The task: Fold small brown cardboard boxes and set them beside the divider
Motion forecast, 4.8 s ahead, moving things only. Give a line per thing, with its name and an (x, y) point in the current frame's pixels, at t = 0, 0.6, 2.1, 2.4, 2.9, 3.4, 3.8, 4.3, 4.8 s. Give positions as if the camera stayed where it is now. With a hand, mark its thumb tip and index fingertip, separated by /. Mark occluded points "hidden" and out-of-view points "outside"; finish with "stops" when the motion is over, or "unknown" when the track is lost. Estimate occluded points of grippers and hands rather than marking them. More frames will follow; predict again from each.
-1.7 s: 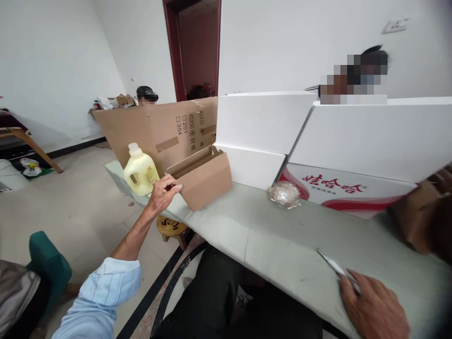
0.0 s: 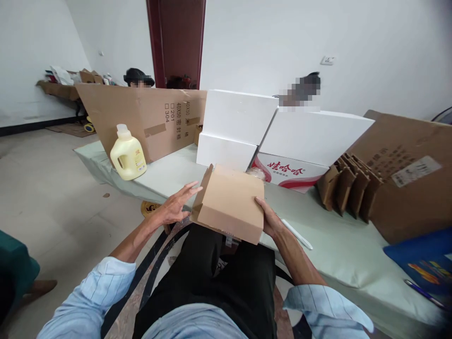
small brown cardboard box: (229, 202) (227, 217) (229, 208) (230, 206) (228, 202) (226, 201) (229, 203) stops
left hand: (187, 211)/(203, 188) (199, 205)/(217, 205) (204, 225)/(217, 202) (201, 222)/(217, 207) (206, 221)/(221, 209) (202, 216)/(213, 205) (205, 215)/(216, 206) stops
right hand: (252, 197)/(245, 199) (254, 202)/(243, 215) (245, 199)/(243, 205) (252, 196)/(249, 199) (258, 193)/(254, 199) (270, 191)/(266, 196) (272, 175)/(270, 178) (256, 179)/(255, 180) (258, 179)/(257, 178)

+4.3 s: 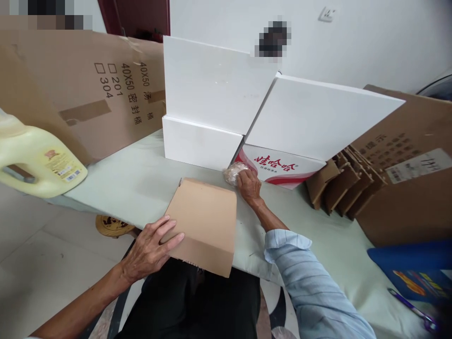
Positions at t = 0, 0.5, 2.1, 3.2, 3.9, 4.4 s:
small brown cardboard box: (201, 224) (202, 225) (203, 254) (202, 275) (220, 278) (222, 257)
left hand: (165, 241)/(182, 236) (165, 243)/(185, 234) (167, 278)/(165, 244) (150, 306)/(186, 247) (156, 296)/(176, 237) (184, 227)/(156, 195)
right hand: (238, 176)/(237, 176) (241, 175)/(240, 173) (241, 227)/(227, 231) (231, 295)/(227, 281) (265, 299)/(279, 257) (269, 267)/(286, 240)

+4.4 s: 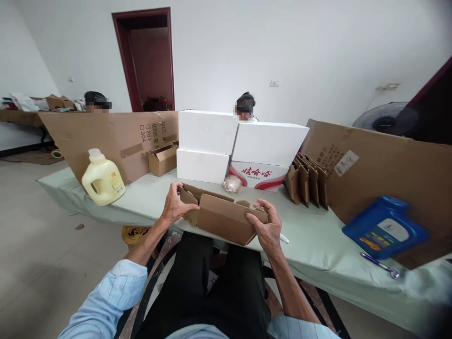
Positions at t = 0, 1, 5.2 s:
left hand: (199, 206)/(183, 186) (198, 204)/(182, 183) (161, 159)/(157, 159)
right hand: (247, 212)/(256, 201) (246, 245)/(251, 249) unknown

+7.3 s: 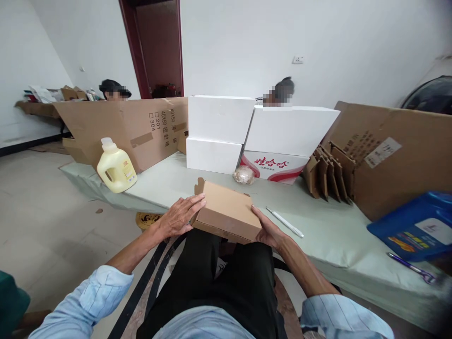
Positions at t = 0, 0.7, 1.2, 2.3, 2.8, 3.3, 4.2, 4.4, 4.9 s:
white craft knife: (285, 222) (285, 222) (283, 219) (249, 206) (242, 202) (278, 198) (285, 221) stops
left hand: (189, 225)/(206, 202) (196, 220)/(202, 188) (197, 221)/(203, 198) (197, 225)/(206, 203) (197, 225)/(206, 204) (195, 224)/(205, 200) (194, 221)/(204, 196) (197, 221)/(207, 195) (217, 206)/(221, 199)
right hand: (250, 206)/(239, 214) (253, 201)/(242, 203) (287, 226)/(287, 231) (251, 207)/(247, 207) (245, 202)/(253, 207) (277, 202)/(276, 203) (250, 204)/(245, 198) (235, 209)/(235, 209) (236, 203)/(234, 208)

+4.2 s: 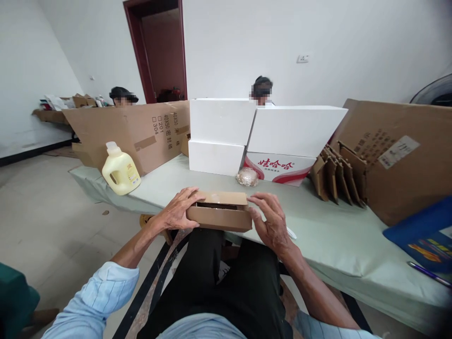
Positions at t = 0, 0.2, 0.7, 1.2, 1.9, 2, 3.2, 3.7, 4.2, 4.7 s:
left hand: (195, 223)/(205, 199) (198, 223)/(208, 198) (218, 208)/(222, 201) (219, 206)/(222, 210) (222, 210)/(220, 219) (221, 213)/(218, 221) (216, 204)/(215, 203) (215, 203)/(216, 198) (218, 208)/(217, 215) (217, 206)/(215, 214)
right hand: (251, 206)/(245, 201) (236, 212)/(236, 212) (237, 206)/(235, 210) (234, 207)/(232, 212) (235, 207)/(234, 212) (236, 208)/(234, 213) (237, 215)/(235, 219) stops

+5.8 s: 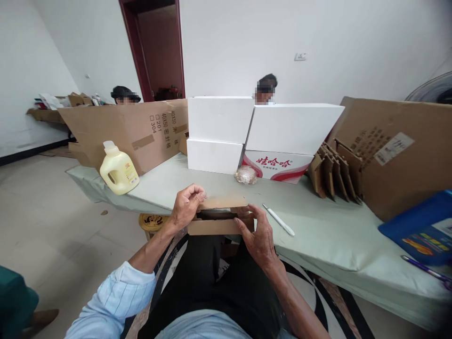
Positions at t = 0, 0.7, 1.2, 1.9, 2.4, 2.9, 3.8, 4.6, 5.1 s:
small brown cardboard box: (220, 216) (224, 205) (224, 202) (223, 203) (220, 203) (214, 209) (225, 214) (220, 208) (219, 205)
strip of clear tape: (201, 197) (209, 191) (210, 188) (208, 188) (210, 187) (235, 167) (249, 176) hidden hidden
left hand: (206, 191)/(203, 196) (213, 188)/(211, 193) (213, 185)/(211, 191) (212, 185)/(210, 189) (213, 184)/(210, 189) (239, 164)/(233, 168) (248, 179)/(246, 179) (229, 172)/(231, 175) (198, 191)/(207, 187)

